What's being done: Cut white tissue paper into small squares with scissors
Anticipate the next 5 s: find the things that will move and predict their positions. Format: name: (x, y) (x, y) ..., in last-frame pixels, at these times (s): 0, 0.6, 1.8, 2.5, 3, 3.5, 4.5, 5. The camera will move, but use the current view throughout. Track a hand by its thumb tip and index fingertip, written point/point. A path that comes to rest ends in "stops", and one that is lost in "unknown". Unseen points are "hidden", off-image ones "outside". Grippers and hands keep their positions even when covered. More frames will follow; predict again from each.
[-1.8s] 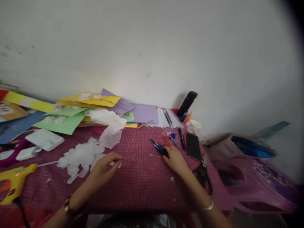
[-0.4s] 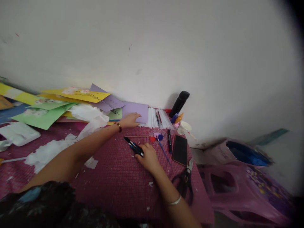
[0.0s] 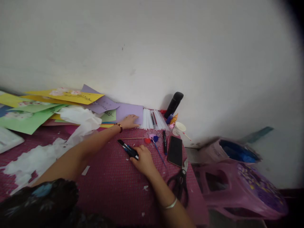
left hand: (138, 125)/(138, 118) (130, 113)/(129, 112) (135, 123)/(133, 121) unknown

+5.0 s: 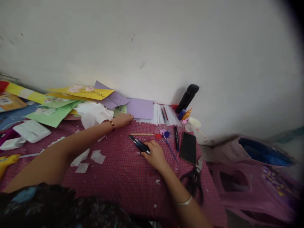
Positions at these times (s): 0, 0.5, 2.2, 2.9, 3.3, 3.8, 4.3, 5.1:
blue and black utility knife: (140, 145) (140, 145) (140, 146) (133, 167) (133, 167) (133, 167) (137, 148) (155, 140)
plain purple paper sheet: (139, 109) (137, 107) hidden (126, 103) (123, 129) (93, 145) (91, 172) (130, 160)
left hand: (129, 121)/(131, 122) (124, 114)/(127, 113) unknown
right hand: (142, 153)/(143, 144) (142, 153)/(142, 145) (142, 153)/(142, 145) (148, 145)/(157, 131) (146, 152)/(147, 154) (133, 183)/(127, 168) (147, 149)/(146, 140) (160, 145)/(161, 138)

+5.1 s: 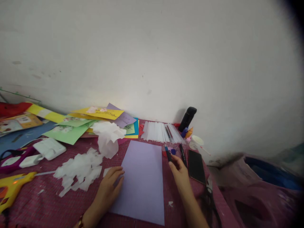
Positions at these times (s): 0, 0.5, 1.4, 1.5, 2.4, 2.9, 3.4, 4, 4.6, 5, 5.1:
blue and black utility knife: (169, 155) (153, 169) (149, 164) (150, 163) (137, 163) (137, 164) (142, 158) (145, 154) (155, 130) (151, 130) (150, 132)
left hand: (122, 177)/(125, 173) (127, 175)/(127, 180) (131, 203)/(131, 205) (131, 203)/(132, 205) (107, 170)/(106, 170) (98, 156)/(100, 155) (156, 225)/(156, 215) (155, 221)/(154, 214) (157, 221)/(152, 213) (157, 218)/(151, 211) (156, 218)/(151, 213)
right hand: (170, 162)/(170, 156) (159, 173)/(156, 165) (157, 169)/(157, 162) (156, 169)/(156, 161) (141, 167)/(139, 159) (141, 169)/(138, 161) (144, 164)/(143, 157) (147, 160)/(148, 155) (153, 130)/(156, 128) (149, 129)/(151, 127) (149, 132)/(149, 129)

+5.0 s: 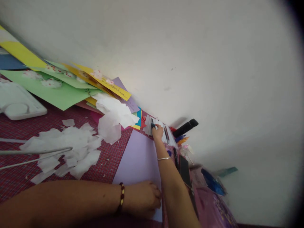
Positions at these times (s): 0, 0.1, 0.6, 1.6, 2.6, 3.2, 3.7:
plain purple paper sheet: (139, 166) (139, 166) (139, 166) (139, 166) (131, 177) (134, 193) (134, 193)
left hand: (154, 215)/(150, 209) (154, 216)/(150, 211) (157, 210)/(157, 209) (142, 194)/(147, 189) (140, 174)/(144, 167) (141, 173)/(143, 165) (142, 173)/(143, 165)
right hand: (154, 124)/(155, 123) (154, 127)/(154, 124) (147, 159)/(145, 152) (164, 156)/(163, 150) (155, 166)/(152, 163) (170, 205)/(170, 209) outside

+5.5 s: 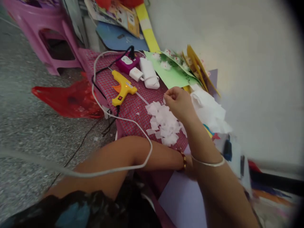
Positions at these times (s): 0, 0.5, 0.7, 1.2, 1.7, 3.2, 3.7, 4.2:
plain purple paper sheet: (186, 196) (186, 196) (186, 196) (186, 196) (194, 186) (202, 185) (184, 182) (194, 190)
right hand: (165, 98)/(165, 99) (193, 119)/(192, 125) (216, 160)/(212, 164) (230, 185)/(229, 181) (227, 183)/(221, 178) (243, 192)/(243, 187) (278, 216)/outside (254, 200)/(252, 212)

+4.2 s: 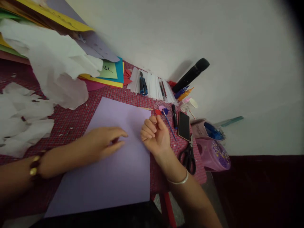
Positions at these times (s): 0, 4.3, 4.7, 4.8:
left hand: (126, 145)/(126, 144) (127, 152)/(143, 142) (132, 146)/(138, 139) (133, 143)/(136, 140)
right hand: (156, 114)/(156, 125) (120, 154)/(122, 165) (138, 136)/(131, 135) (172, 120)/(169, 114)

